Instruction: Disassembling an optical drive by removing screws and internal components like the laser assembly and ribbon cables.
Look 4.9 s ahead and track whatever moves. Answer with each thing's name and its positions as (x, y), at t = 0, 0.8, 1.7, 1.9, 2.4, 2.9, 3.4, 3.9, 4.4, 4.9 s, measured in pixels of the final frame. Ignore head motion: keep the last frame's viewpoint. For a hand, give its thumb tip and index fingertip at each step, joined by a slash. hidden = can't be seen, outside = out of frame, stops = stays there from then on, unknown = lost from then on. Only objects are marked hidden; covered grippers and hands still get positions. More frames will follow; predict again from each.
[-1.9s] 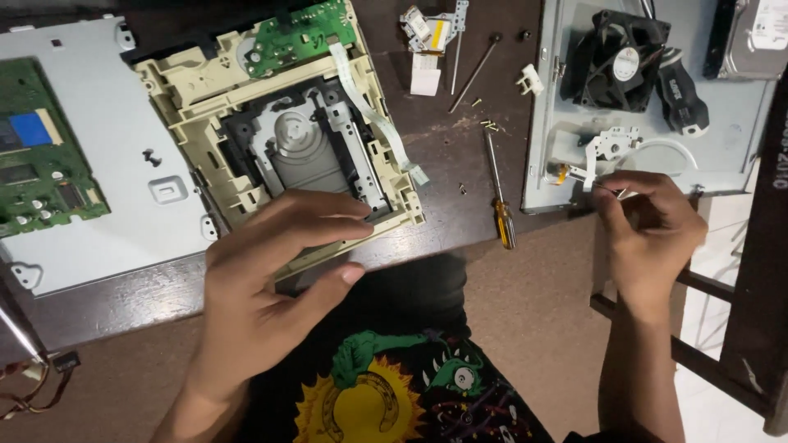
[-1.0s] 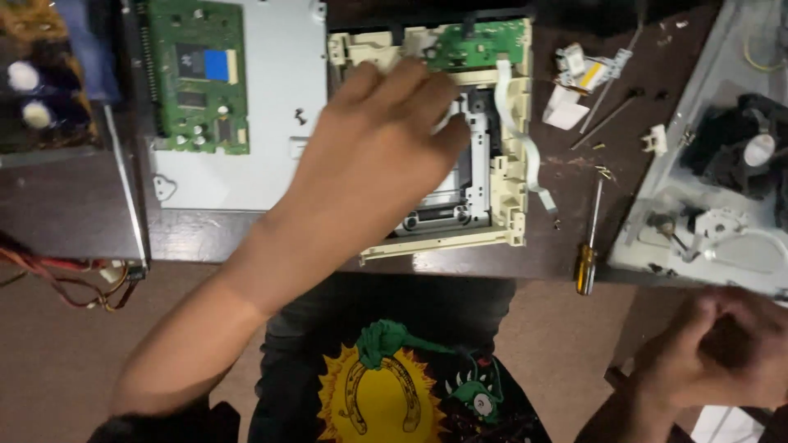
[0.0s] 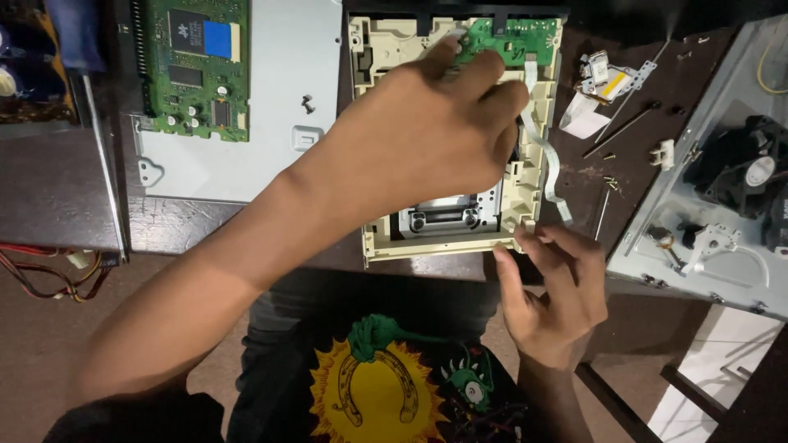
left hand: (464, 101)/(470, 122) (437, 203)/(443, 206) (446, 203)/(427, 221) (432, 204)/(432, 205) (414, 212)/(417, 211) (438, 232)/(430, 195) (439, 299)/(410, 205) (456, 229)/(413, 197) (460, 81)/(451, 116) (460, 102)/(439, 139)
right hand: (502, 242)/(518, 234) (503, 249)/(522, 235) (502, 256)/(522, 240) (503, 253)/(522, 241) (506, 256)/(522, 244) (506, 249)/(525, 236) (512, 252)/(523, 239) (502, 264)/(521, 245) (515, 268)/(532, 247) (515, 259)/(531, 242)

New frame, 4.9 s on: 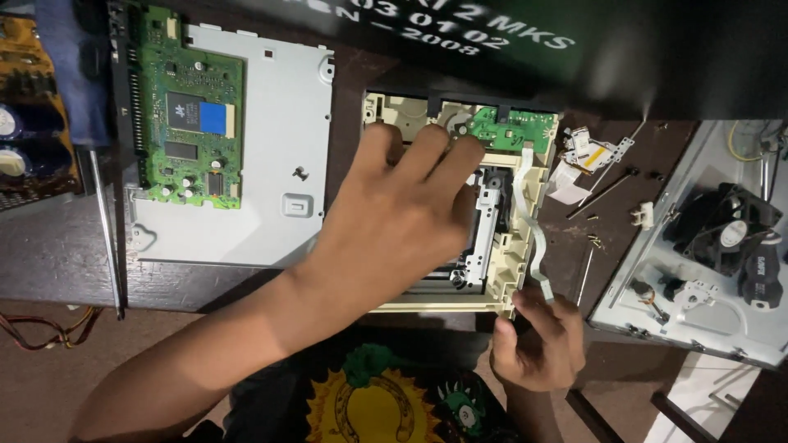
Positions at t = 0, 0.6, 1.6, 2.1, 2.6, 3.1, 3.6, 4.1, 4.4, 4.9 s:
stepper motor with lead screw and orange flex cable: (646, 295) (646, 295) (646, 295) (657, 307) (659, 349) (498, 260) (490, 239) (499, 240) (495, 238) (490, 261)
left hand: (450, 179)/(430, 213) (455, 202)/(452, 207) (460, 179)/(470, 192) (469, 260)/(432, 267) (486, 299)/(456, 302) (478, 249)/(525, 246) (463, 215)/(487, 212) (469, 196)/(482, 209) (454, 194)/(484, 202) (478, 199)/(494, 214)
right hand: (504, 316)/(521, 298) (502, 312)/(518, 300) (498, 315)/(516, 295) (658, 335)/(674, 325) (666, 344)/(676, 369) (489, 274)/(503, 269) (479, 246)/(499, 246) (487, 301)/(514, 295) (497, 311)/(519, 310) (473, 316)/(495, 284)

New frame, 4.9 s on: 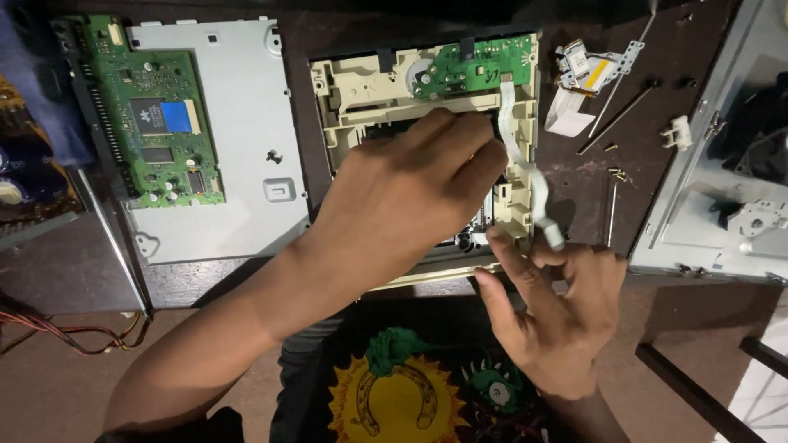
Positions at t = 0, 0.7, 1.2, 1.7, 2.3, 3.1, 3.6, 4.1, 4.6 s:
small screwdriver with amber handle: (611, 226) (611, 226) (611, 226) (611, 226) (611, 226) (640, 265) (690, 293) (690, 290) (673, 326)
stepper motor with lead screw and orange flex cable: (484, 212) (482, 204) (485, 213) (484, 179) (480, 154) (470, 153) stops
left hand: (459, 145)/(476, 157) (458, 151)/(475, 156) (468, 145)/(477, 156) (456, 193)/(469, 183) (444, 202)/(491, 174) (575, 348)/(531, 360) (555, 259)/(579, 264) (688, 262)/(612, 208) (463, 214)/(461, 244)
right hand: (479, 273)/(499, 237) (481, 268)/(496, 234) (479, 271)/(498, 236) (476, 279)/(497, 246) (614, 256)/(624, 247) (644, 296)/(642, 293) (697, 329)/(690, 311) (696, 322)/(694, 305) (667, 343)/(696, 305)

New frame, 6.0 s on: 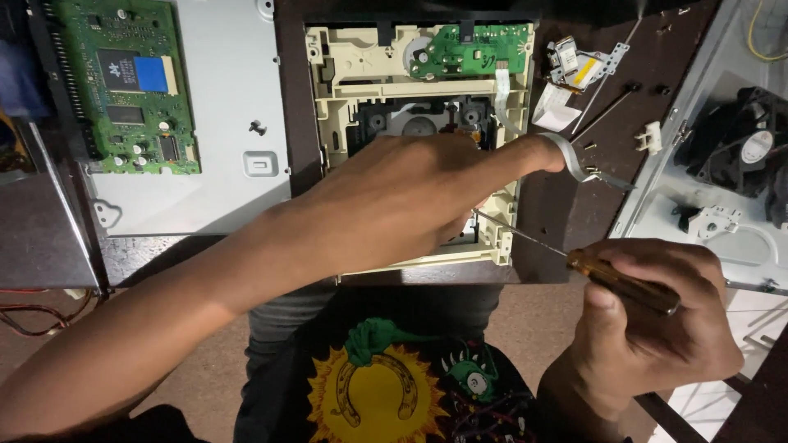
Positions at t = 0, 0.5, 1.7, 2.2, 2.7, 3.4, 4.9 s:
small screwdriver with amber handle: (589, 263) (584, 262) (551, 255) (554, 250) (576, 267) (556, 261) (557, 260)
left hand: (424, 187)/(548, 164) (410, 184)/(545, 161) (515, 212)/(467, 210) (487, 212)/(503, 190) (516, 215)/(457, 233) (417, 192)/(506, 185) (411, 186)/(500, 196)
right hand: (594, 274)/(615, 257) (599, 267)/(611, 252) (549, 253)/(558, 233) (548, 254)/(556, 229) (578, 271)/(586, 242) (560, 271)/(567, 243) (558, 265)/(568, 239)

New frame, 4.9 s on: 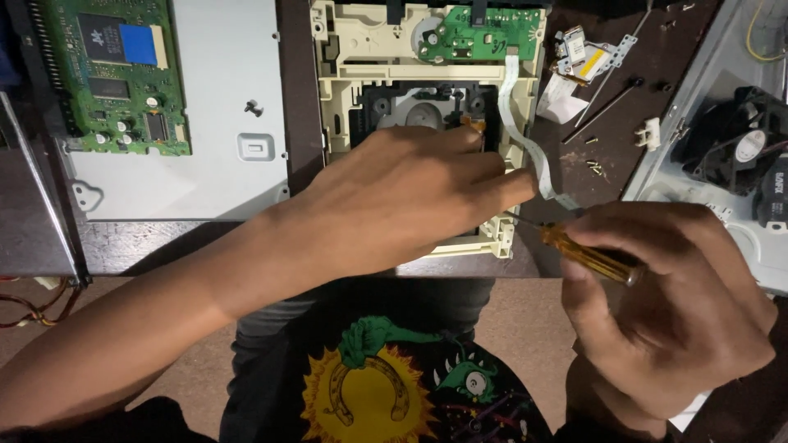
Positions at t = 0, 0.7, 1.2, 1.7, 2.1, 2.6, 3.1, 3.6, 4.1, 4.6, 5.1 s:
small screwdriver with amber handle: (571, 246) (561, 250) (560, 253) (559, 257) (557, 254) (555, 254) (547, 246) (554, 248) (553, 249) (546, 246) (563, 254)
left hand: (417, 171)/(510, 182) (434, 171)/(503, 187) (437, 164)/(515, 173) (440, 169)/(512, 185) (442, 170)/(512, 182) (441, 171)/(512, 181) (431, 176)/(498, 186) (405, 168)/(507, 172) (419, 167)/(506, 173) (459, 182)/(496, 180) (435, 173)/(489, 187)
right hand: (572, 252)/(583, 226) (566, 249)/(565, 234) (560, 250)/(562, 237) (561, 259)/(561, 238) (553, 253)/(558, 238) (559, 253)/(557, 231) (540, 245)/(545, 227) (556, 249)/(556, 230) (555, 255)/(553, 232) (542, 245)/(552, 226) (562, 250)/(566, 235)

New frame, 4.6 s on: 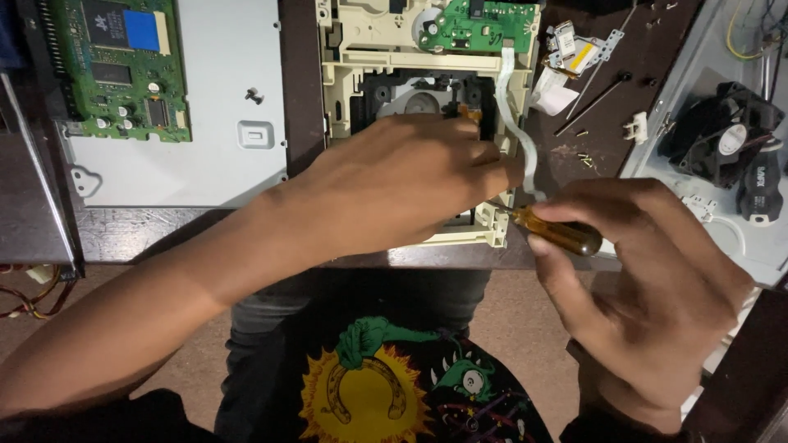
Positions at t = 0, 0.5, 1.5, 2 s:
small screwdriver with amber handle: (542, 226) (558, 232) (585, 246) (723, 369)
tiny dark screw: hidden hidden (476, 192) (553, 241)
left hand: (456, 173)/(491, 170) (432, 165)/(485, 177) (449, 182)/(521, 180) (537, 251)/(550, 229)
right hand: (537, 225)/(547, 207) (557, 228)/(560, 215) (593, 262)/(607, 230) outside

